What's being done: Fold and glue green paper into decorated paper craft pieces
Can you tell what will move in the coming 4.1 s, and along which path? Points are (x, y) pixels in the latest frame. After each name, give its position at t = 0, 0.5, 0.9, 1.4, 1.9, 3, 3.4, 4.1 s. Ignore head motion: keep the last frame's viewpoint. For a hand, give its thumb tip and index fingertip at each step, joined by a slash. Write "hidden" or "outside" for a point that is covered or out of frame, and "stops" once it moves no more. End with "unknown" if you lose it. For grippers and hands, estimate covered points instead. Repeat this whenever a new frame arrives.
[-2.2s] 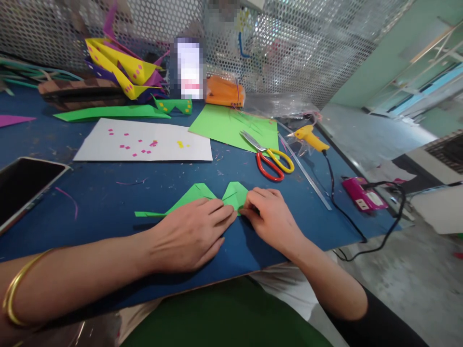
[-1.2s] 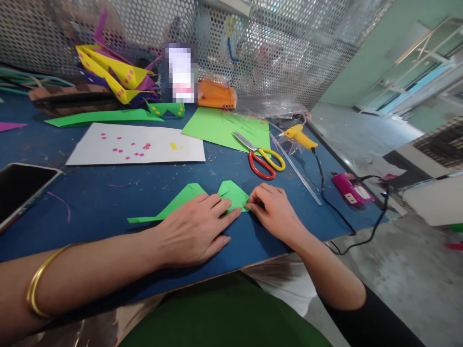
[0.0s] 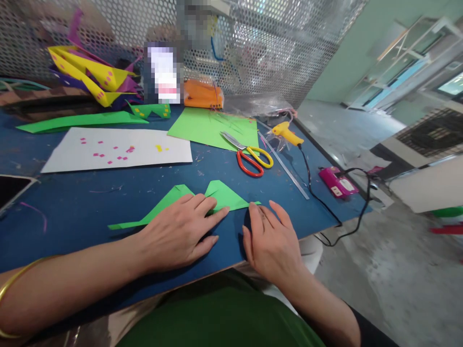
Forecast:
left hand: (215, 233)/(227, 214) (205, 237)/(212, 218) (199, 238)/(204, 221) (197, 240)/(202, 224) (198, 238)/(203, 221) (181, 215)/(177, 227) (178, 217)/(171, 226) (168, 218)/(160, 228)
right hand: (245, 228)/(246, 206) (232, 234)/(233, 210) (232, 206)/(231, 209) (205, 197)/(204, 202) (248, 146)/(253, 162) (206, 229)/(192, 218) (207, 233)/(191, 220) (207, 235)/(186, 220)

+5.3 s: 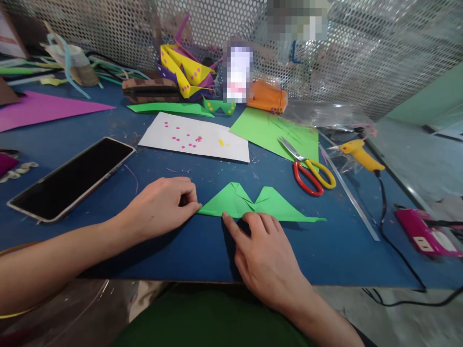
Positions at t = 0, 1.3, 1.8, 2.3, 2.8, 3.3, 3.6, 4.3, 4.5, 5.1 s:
left hand: (198, 201)/(189, 211) (213, 238)/(214, 225) (177, 226)/(182, 205) (219, 252)/(222, 219) (253, 260)/(248, 219) (250, 254)/(247, 217) (256, 251)/(254, 216) (251, 248)/(244, 215) (243, 244)/(235, 214) (209, 229)/(201, 190)
right hand: (241, 242)/(224, 214) (242, 244)/(225, 214) (241, 243)/(225, 214) (264, 239)/(250, 216) (292, 238)/(271, 218) (313, 236)/(298, 220) (314, 236)/(302, 222) (263, 245)/(251, 221) stops

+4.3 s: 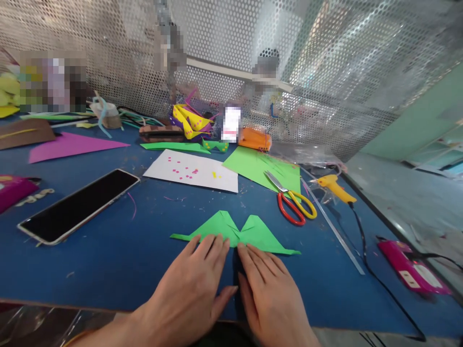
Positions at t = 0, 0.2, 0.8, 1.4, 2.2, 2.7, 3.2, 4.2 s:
folded green paper glasses (plain): (238, 236) (238, 235) (240, 237) (242, 234) (259, 191) (257, 201) (255, 210) (230, 240)
left hand: (236, 278)/(232, 243) (228, 273)/(224, 242) (196, 254)/(192, 216) (236, 288)/(234, 246) (222, 288)/(243, 270) unknown
right hand: (247, 274)/(237, 249) (249, 275)/(238, 247) (248, 275)/(238, 246) (282, 262)/(276, 242) (271, 202)/(270, 208) unknown

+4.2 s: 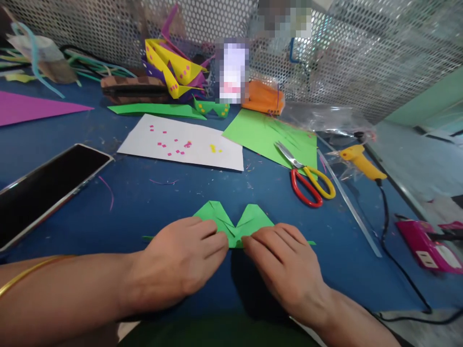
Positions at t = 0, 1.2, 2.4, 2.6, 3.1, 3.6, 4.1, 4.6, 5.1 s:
folded green paper glasses (plain): (235, 232) (236, 231) (236, 230) (235, 229) (236, 227) (235, 225) stops
left hand: (225, 247)/(219, 254) (225, 235)/(214, 239) (232, 255)/(229, 248) (232, 258)/(233, 247) (232, 256)/(236, 245) (237, 265)/(250, 243) (237, 264)/(249, 243) (234, 262)/(248, 244) (235, 262)/(255, 242)
right hand: (254, 249)/(241, 243) (250, 238)/(246, 239) (252, 233)/(257, 232) (250, 233)/(257, 235) (263, 231)/(269, 235) (262, 232)/(271, 236) (283, 234)/(291, 240) (278, 242)/(269, 240) (277, 262)/(267, 241)

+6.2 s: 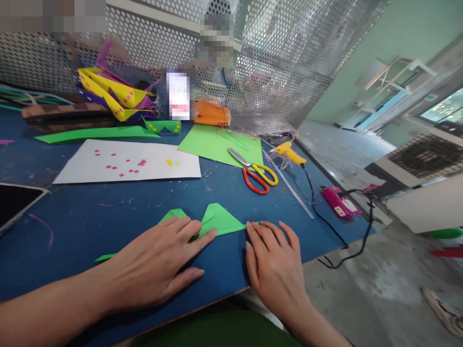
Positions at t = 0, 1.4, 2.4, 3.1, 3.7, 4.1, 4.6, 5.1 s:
left hand: (201, 264)/(218, 236) (192, 230)/(188, 235) (185, 226)/(172, 233) (189, 258)/(187, 236) (137, 261)/(143, 234) (179, 239)/(183, 238) (184, 234)/(186, 236) (188, 230)/(188, 235)
right hand: (249, 242)/(245, 226) (206, 239)/(197, 234) (203, 225)/(199, 230) (201, 246)/(191, 231) (204, 245)/(192, 228) (212, 239)/(201, 229) (216, 228)/(220, 235) (215, 222)/(212, 228)

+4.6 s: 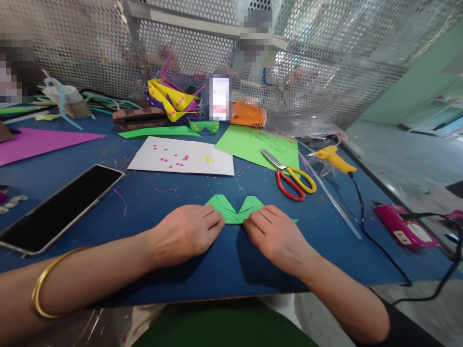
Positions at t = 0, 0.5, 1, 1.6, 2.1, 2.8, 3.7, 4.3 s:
folded green paper glasses (plain): (236, 215) (237, 214) (237, 206) (229, 196) (234, 191) (236, 234) stops
left hand: (218, 225)/(218, 226) (221, 222)/(220, 226) (224, 200)/(221, 206) (223, 189)/(221, 195) (224, 183)/(225, 189) (224, 240)/(221, 247) (224, 233)/(218, 239) (230, 241)/(235, 242)
right hand: (246, 225)/(248, 232) (246, 219)/(242, 224) (250, 203)/(246, 208) (241, 187)/(242, 190) (244, 183)/(245, 188) (252, 242)/(245, 243) (248, 235)/(246, 242) (247, 233)/(247, 235)

